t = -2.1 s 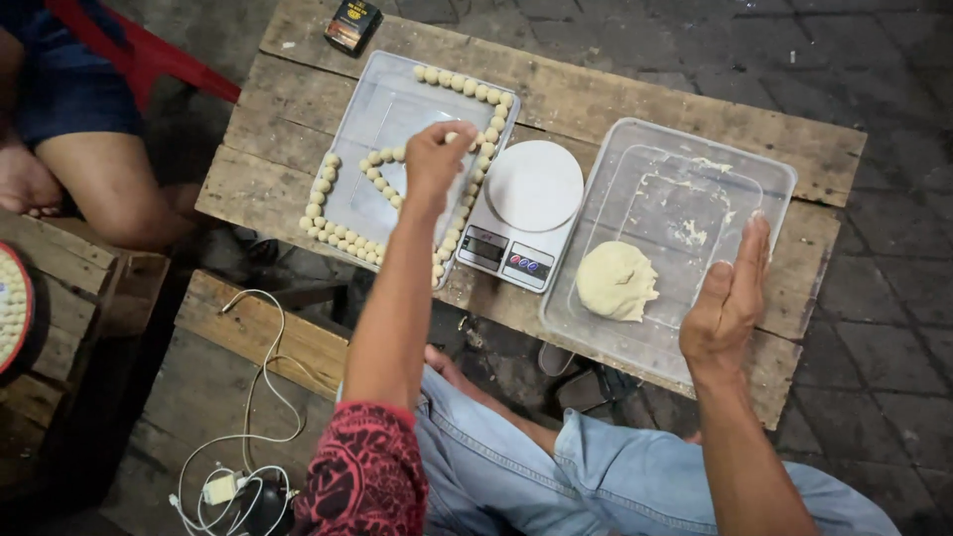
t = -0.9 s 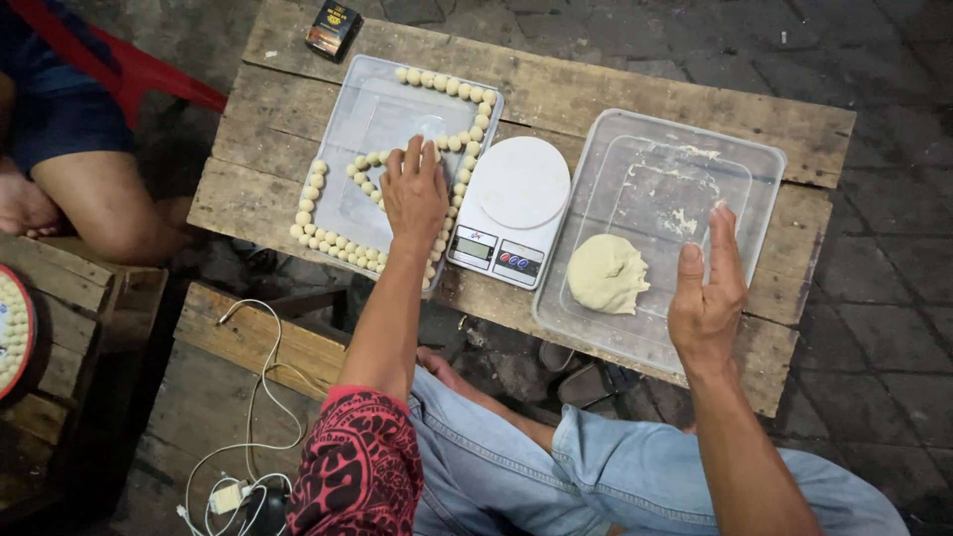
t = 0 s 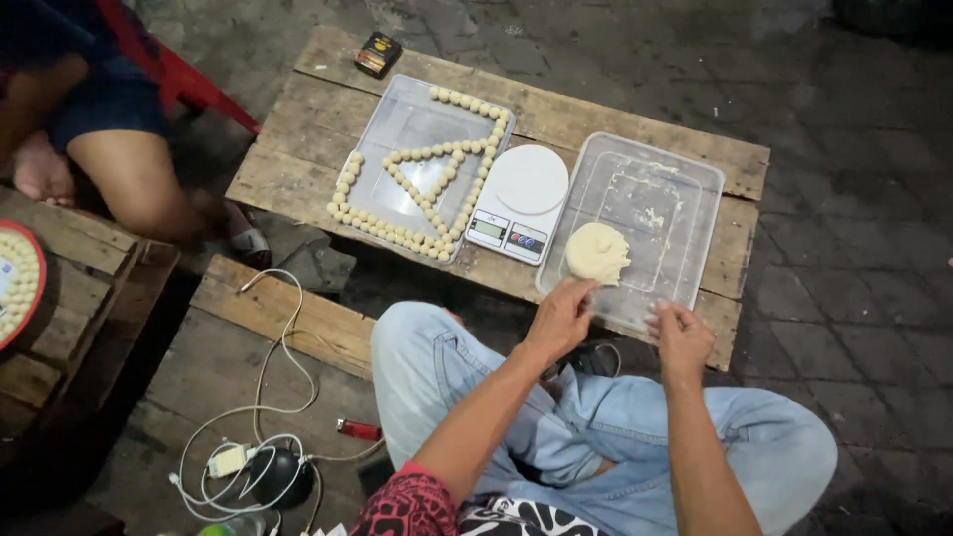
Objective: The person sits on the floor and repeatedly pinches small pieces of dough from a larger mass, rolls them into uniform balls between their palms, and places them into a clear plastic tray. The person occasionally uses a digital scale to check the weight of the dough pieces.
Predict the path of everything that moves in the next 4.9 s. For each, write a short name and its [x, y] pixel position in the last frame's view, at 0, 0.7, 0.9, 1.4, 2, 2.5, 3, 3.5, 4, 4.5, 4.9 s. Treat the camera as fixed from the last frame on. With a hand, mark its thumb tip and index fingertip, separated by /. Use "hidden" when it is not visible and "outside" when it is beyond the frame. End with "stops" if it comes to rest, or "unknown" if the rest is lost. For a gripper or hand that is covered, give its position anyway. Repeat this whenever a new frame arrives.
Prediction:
large lump of dough: [597, 253] [597, 253] [597, 253] [590, 252] [598, 216] [602, 274] [620, 220] [599, 269] [637, 257] [647, 230] [651, 226]
left hand: [588, 311]/[599, 291] [605, 313]/[597, 325] [581, 308]/[589, 304] [568, 309]/[570, 297] [568, 297]/[569, 295] [569, 301]/[572, 295] [573, 297]/[575, 291] [560, 304]/[570, 297] [562, 303]/[570, 294] [602, 296]/[578, 296] [596, 291]/[578, 294]
right hand: [660, 301]/[660, 300] [609, 318]/[612, 311] [606, 320]/[614, 315] [573, 269]/[581, 234] [594, 193]/[605, 181] [600, 283]/[600, 252] [631, 153]/[667, 124] [596, 267]/[611, 243] [635, 256]/[651, 232] [631, 213]/[660, 187] [648, 164]/[674, 155]

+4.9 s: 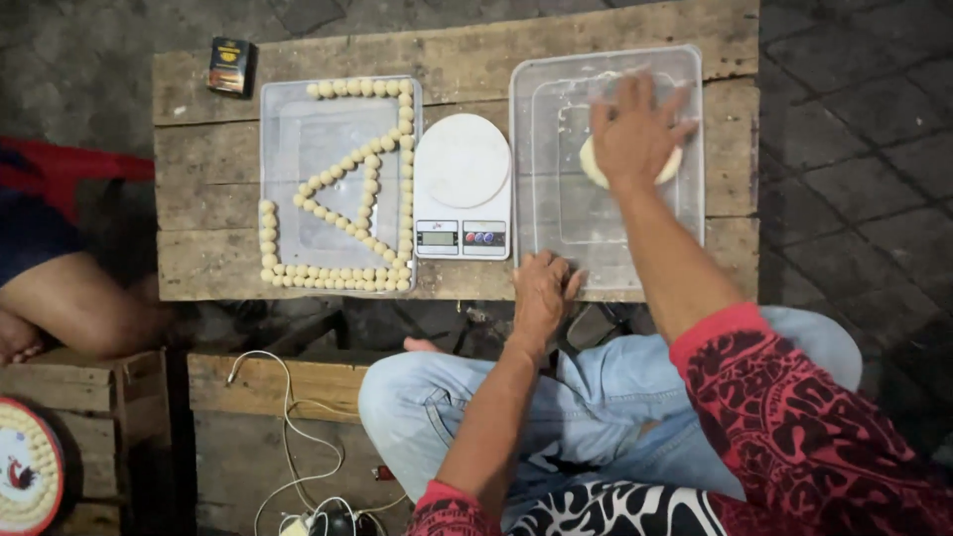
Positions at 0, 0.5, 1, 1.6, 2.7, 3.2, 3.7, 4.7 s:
large lump of dough: [628, 161] [611, 233] [624, 221] [613, 139] [597, 235] [597, 170] [599, 135] [606, 228]
clear plastic tray with dough smears: [608, 170] [609, 190] [605, 188] [607, 176] [608, 197] [613, 183] [614, 184] [612, 201]
right hand: [595, 106]/[627, 75] [617, 246]/[624, 214] [635, 251]/[662, 209] [579, 96]/[606, 48] [597, 230]/[606, 197] [571, 181]/[595, 136] [574, 128]/[585, 92] [577, 250]/[581, 210]

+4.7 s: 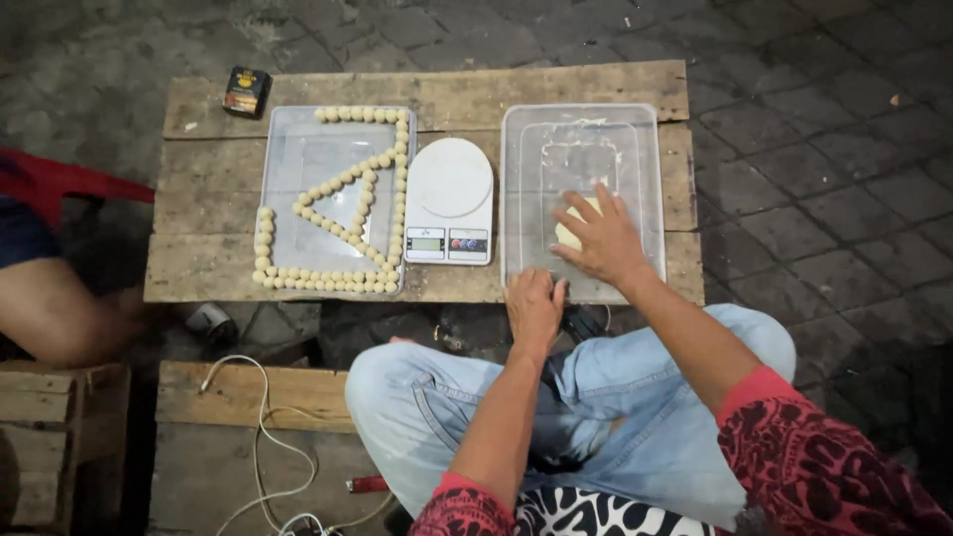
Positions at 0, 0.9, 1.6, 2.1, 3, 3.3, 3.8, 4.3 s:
large lump of dough: [578, 226] [576, 197] [555, 225] [558, 207] stops
left hand: [566, 281]/[549, 291] [567, 274]/[552, 285] [565, 279]/[550, 288] [566, 279]/[551, 284] [566, 278]/[550, 287] [551, 280]/[551, 290] [570, 304]/[565, 302] [554, 281]/[555, 276]
right hand: [552, 245]/[556, 211] [534, 202]/[551, 168] [554, 228]/[552, 200] [560, 219]/[542, 198] [601, 205]/[631, 188] [619, 269]/[620, 260] [591, 287]/[592, 278] [598, 275]/[605, 264]

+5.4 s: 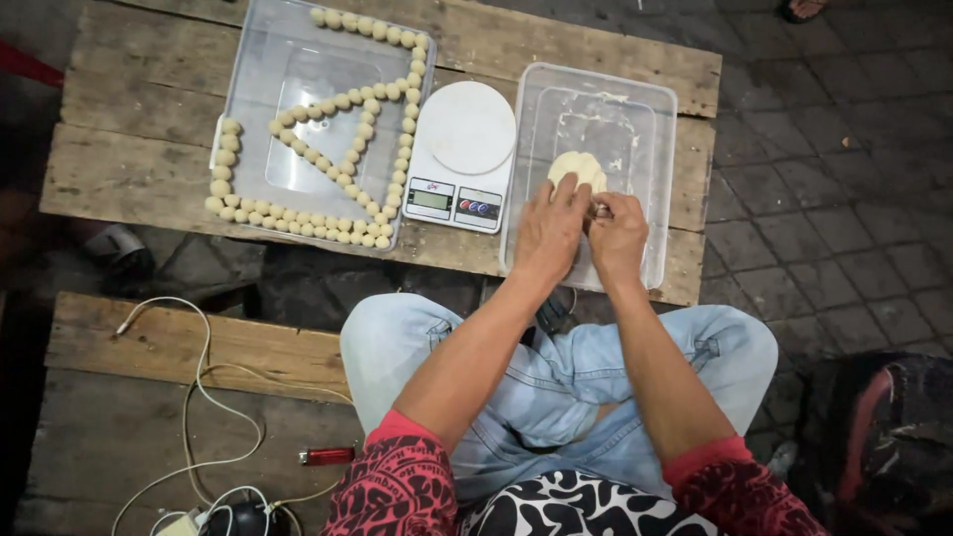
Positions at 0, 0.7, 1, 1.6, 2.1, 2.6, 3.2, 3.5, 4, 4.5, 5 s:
large lump of dough: [576, 179] [572, 182] [573, 180] [573, 180] [573, 180] [575, 184] [571, 203] [582, 206] [583, 201] [574, 222] [571, 225]
small dough piece: hidden [614, 207] [603, 208] [536, 170] [478, 137] stops
small dough piece: hidden hidden hidden hidden hidden hidden hidden hidden [633, 205] [620, 257] [598, 237]
left hand: [574, 215]/[583, 192] [570, 219]/[583, 178] [615, 215]/[607, 181] [480, 134]/[478, 125] [565, 244]/[564, 246] [573, 261]/[576, 267] [567, 256]/[575, 257] [534, 242]/[532, 245] [455, 203]/[429, 207] [487, 213]/[469, 214] [574, 258]/[554, 205]
right hand: [587, 207]/[599, 195] [616, 214]/[628, 203] [647, 220]/[644, 196] [631, 271]/[634, 257] [597, 240]/[616, 232] [580, 219]/[606, 207] [601, 202]/[615, 194] [617, 201]/[627, 196] [644, 205]/[650, 196] [625, 252]/[631, 250] [603, 233]/[608, 231]

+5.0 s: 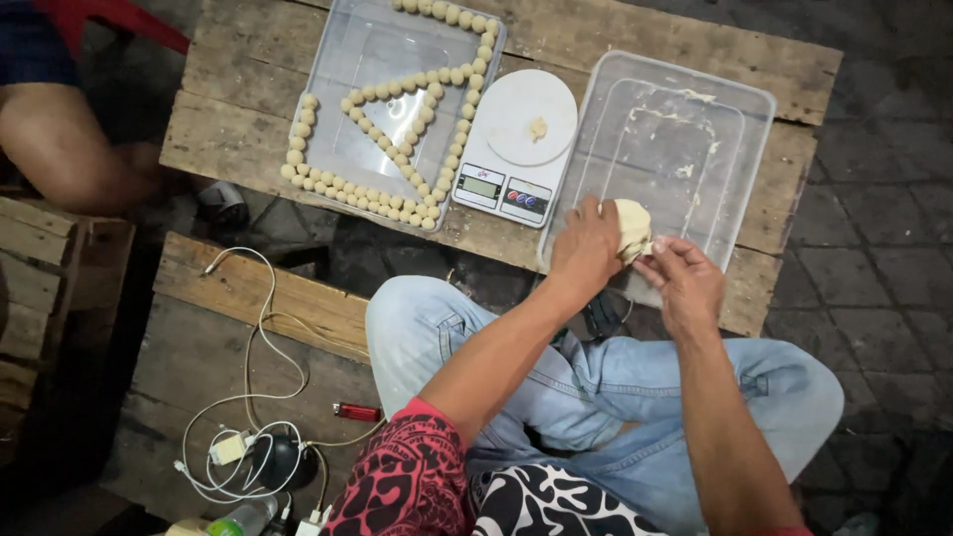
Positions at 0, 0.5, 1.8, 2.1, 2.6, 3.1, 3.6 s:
small dough piece: [536, 130] hidden [647, 143] [656, 152] [654, 158] [669, 157] [661, 161]
small dough piece: [651, 247] [664, 174] [658, 147] [668, 149] [662, 153] [675, 152] [665, 157]
left hand: [619, 265]/[604, 208] [555, 132]/[537, 105] [651, 144]/[649, 127] [662, 147]/[658, 129] [661, 138]/[651, 138] [682, 143]/[670, 151] [665, 146]/[660, 147]
right hand: [657, 243]/[663, 241] [680, 178]/[677, 166] [678, 151]/[678, 145] [667, 160]/[674, 149] [660, 165]/[669, 151] [667, 161]/[679, 148] [666, 172]/[674, 156]

